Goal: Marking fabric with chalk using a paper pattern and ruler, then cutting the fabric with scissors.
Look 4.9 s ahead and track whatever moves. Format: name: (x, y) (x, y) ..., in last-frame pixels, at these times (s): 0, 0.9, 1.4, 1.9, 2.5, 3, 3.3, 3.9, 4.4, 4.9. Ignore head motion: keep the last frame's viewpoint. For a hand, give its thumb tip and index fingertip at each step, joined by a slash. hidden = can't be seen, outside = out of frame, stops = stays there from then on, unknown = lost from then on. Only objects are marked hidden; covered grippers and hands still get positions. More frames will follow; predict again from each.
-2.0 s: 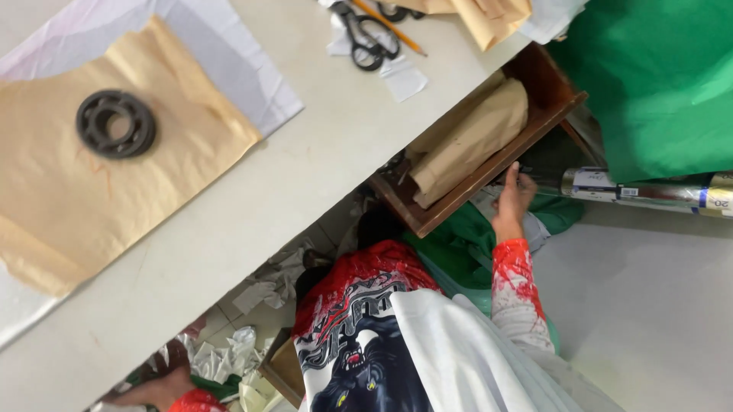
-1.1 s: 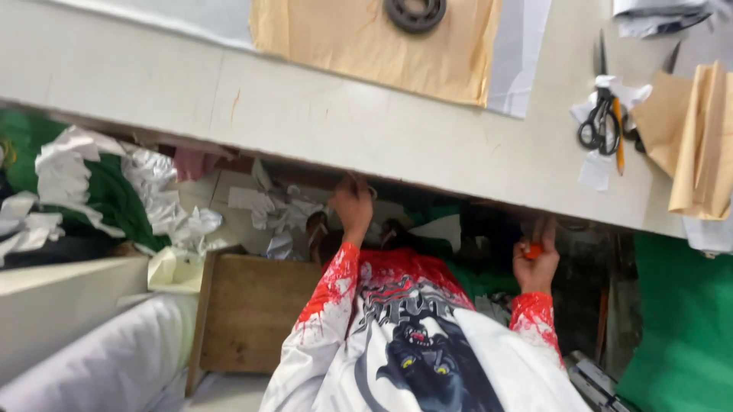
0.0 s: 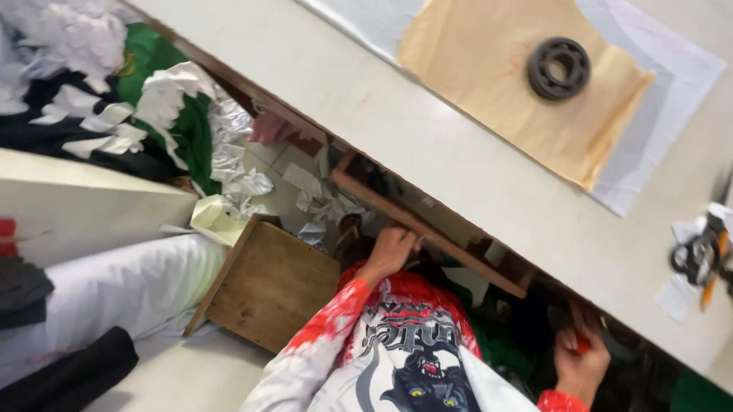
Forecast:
wooden drawer with flat paper and small tools: (433, 225) (423, 203) (423, 203) hidden hidden hidden hidden hidden hidden hidden
wooden drawer with white elastic strips: (254, 94) (231, 92) (198, 106) (192, 102) (176, 102) (203, 93) (233, 94) hidden hidden hidden
yellow ruler: hidden hidden hidden hidden (255, 137) (429, 143) (543, 179) (626, 232) (559, 254) (584, 178)
orange tailor's chalk: (581, 341) hidden hidden hidden hidden (497, 225) (534, 286) (540, 287) (483, 260) (509, 183)
left hand: (415, 237)/(421, 249) (235, 163)/(240, 165) (205, 175)/(215, 175) (207, 168)/(223, 174) (178, 161)/(208, 182) (202, 128)/(233, 146) (245, 110)/(263, 124) (570, 149)/(586, 149) (592, 164)/(638, 157) (610, 142)/(664, 145)
right hand: (583, 326)/(589, 309) (430, 276)/(429, 271) (412, 255)/(407, 250) (290, 172)/(293, 168) (271, 158)/(275, 171) (466, 209)/(458, 178) (524, 257)/(544, 237) (551, 267)/(583, 270) (497, 244)/(506, 263) (519, 168)/(538, 179)

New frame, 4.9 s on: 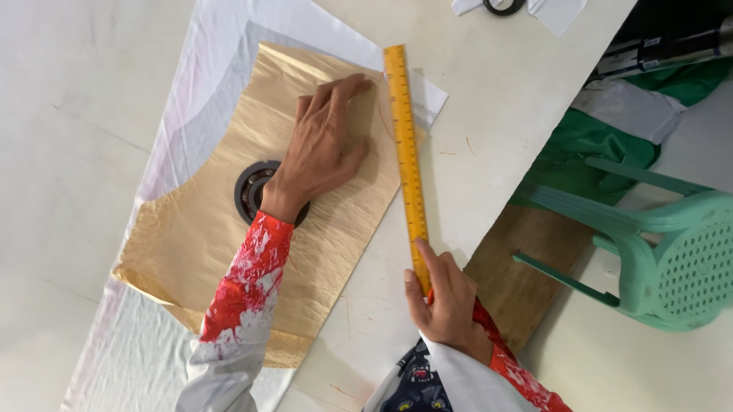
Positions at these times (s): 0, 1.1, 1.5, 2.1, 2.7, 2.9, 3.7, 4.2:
yellow ruler: (409, 169) (367, 163) (359, 165) (360, 163) (360, 163) (360, 163) (373, 163) (384, 160)
orange tailor's chalk: (431, 296) (454, 150) (439, 120) (406, 102) (399, 84) (398, 82) (400, 99) (401, 109)
left hand: (362, 144)/(364, 80) (378, 139)/(372, 88) (365, 141)/(370, 88) (365, 142)/(370, 90) (365, 143)/(370, 90) (367, 141)/(370, 91) (375, 139)/(369, 96) (388, 137)/(364, 94)
right hand: (408, 272)/(418, 242) (445, 143)/(442, 118) (429, 107)/(446, 88) (411, 99)/(406, 104) (405, 83)/(401, 81) (404, 80)/(399, 79) (403, 100)/(404, 99) (402, 111)/(405, 109)

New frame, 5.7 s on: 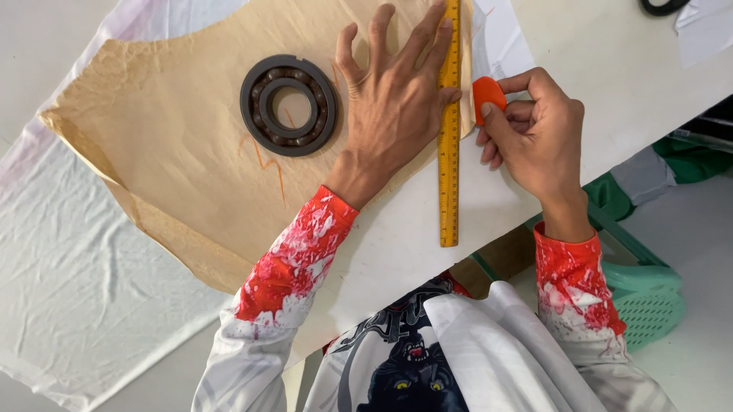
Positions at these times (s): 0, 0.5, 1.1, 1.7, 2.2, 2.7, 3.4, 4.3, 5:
yellow ruler: (449, 118) (454, 115) (455, 120) (413, 149) (680, 18) (664, 10) (646, 11) stops
orange tailor's chalk: (488, 100) (487, 112) (520, 206) (491, 230) (615, 159) (633, 134) (665, 93) stops
brown paper bodice pattern: (258, 126) (255, 133) (256, 142) (256, 142) (257, 142) (254, 148) (263, 168) (271, 149) (279, 147)
left hand: (456, 88)/(440, 29) (453, 87)/(436, 29) (456, 106)/(436, 67) (391, 227)/(396, 223) (438, 101)/(488, 82) (366, 121)/(385, 138) (419, 203)/(438, 203) (457, 31)/outside (434, 36)/(473, 23)
right hand: (483, 103)/(491, 102) (486, 117)/(494, 116) (529, 185)/(525, 199) (469, 224)/(479, 222) (600, 133)/(602, 140) (642, 94)/(629, 104) (699, 68)/(713, 53) (722, 10)/outside outside

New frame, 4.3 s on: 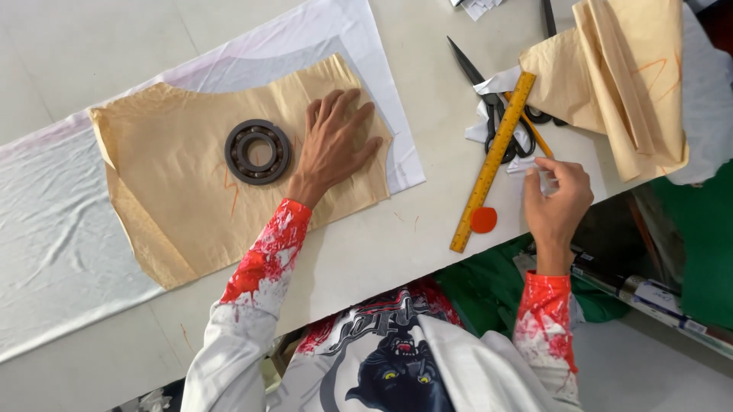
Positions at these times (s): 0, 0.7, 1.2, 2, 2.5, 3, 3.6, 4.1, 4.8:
yellow ruler: (493, 161) (493, 161) (493, 161) (486, 123) (454, 145) stops
black tailor's scissors: (494, 109) (494, 109) (501, 98) (611, 43) (552, 192) (387, 289) (390, 264) (396, 275) (390, 270)
brown paper bodice pattern: (235, 174) (239, 171) (233, 170) (233, 175) (227, 177) (210, 163) (215, 160) (216, 154) (218, 152)
left hand: (378, 139)/(370, 109) (361, 137)/(383, 135) (294, 183)/(313, 181) (491, 225)/(502, 194) (362, 182)/(388, 175) (332, 201)/(318, 198) (335, 194)/(346, 182) stops
right hand: (532, 170)/(535, 160) (535, 153)/(542, 134) (505, 148)/(521, 110) (640, 79)/(615, 20) (555, 241)/(552, 197) (392, 332)/(402, 298) (391, 318)/(402, 282) (393, 328)/(406, 294) (393, 327)/(400, 291)

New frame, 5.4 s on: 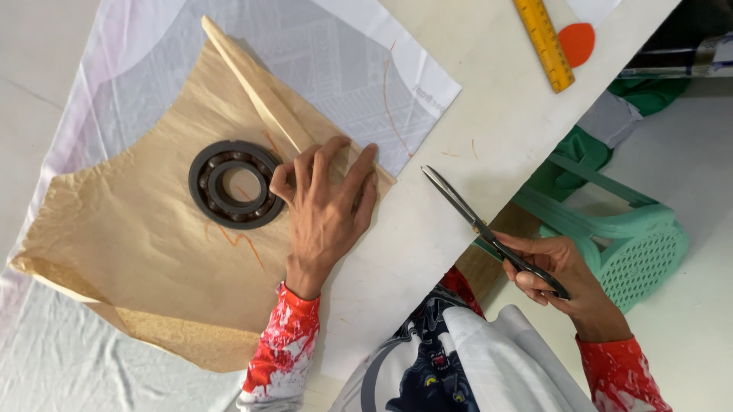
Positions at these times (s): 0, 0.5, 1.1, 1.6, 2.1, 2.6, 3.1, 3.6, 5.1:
black tailor's scissors: (486, 232) (475, 215) (465, 212) (464, 212) (465, 213) (459, 211) (458, 211) (452, 204) (436, 196)
brown paper bodice pattern: (200, 214) (199, 216) (201, 214) (199, 213) (202, 211) (202, 206) (206, 206) (209, 205) (211, 199)
right hand: (516, 279)/(497, 235) (499, 264)/(487, 221) (480, 262)/(473, 215) (481, 264)/(473, 219) (486, 266)/(478, 221) (470, 264)/(470, 214) (470, 264)/(472, 213) (461, 260)/(462, 210) (436, 254)/(445, 202)

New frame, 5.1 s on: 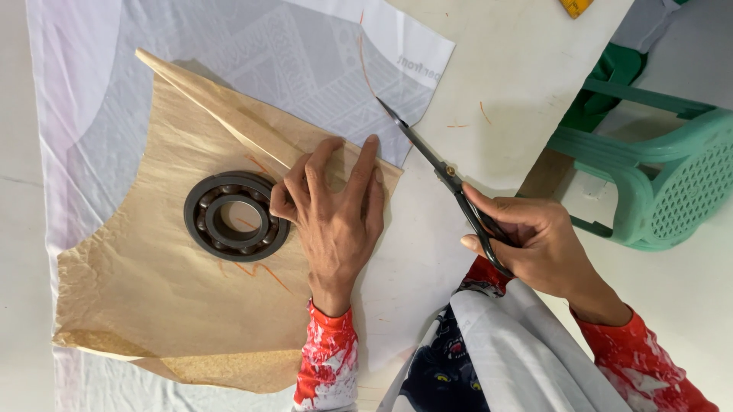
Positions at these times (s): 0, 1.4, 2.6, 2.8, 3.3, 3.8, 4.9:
black tailor's scissors: (451, 181) (474, 185) (448, 171) (444, 171) (436, 178) (427, 169) (401, 167)
right hand: (464, 244)/(463, 184) (506, 244)/(489, 193) (468, 233)/(463, 176) (460, 235)/(459, 177) (445, 244)/(448, 186) (432, 240)/(437, 182) (404, 232)/(411, 181)

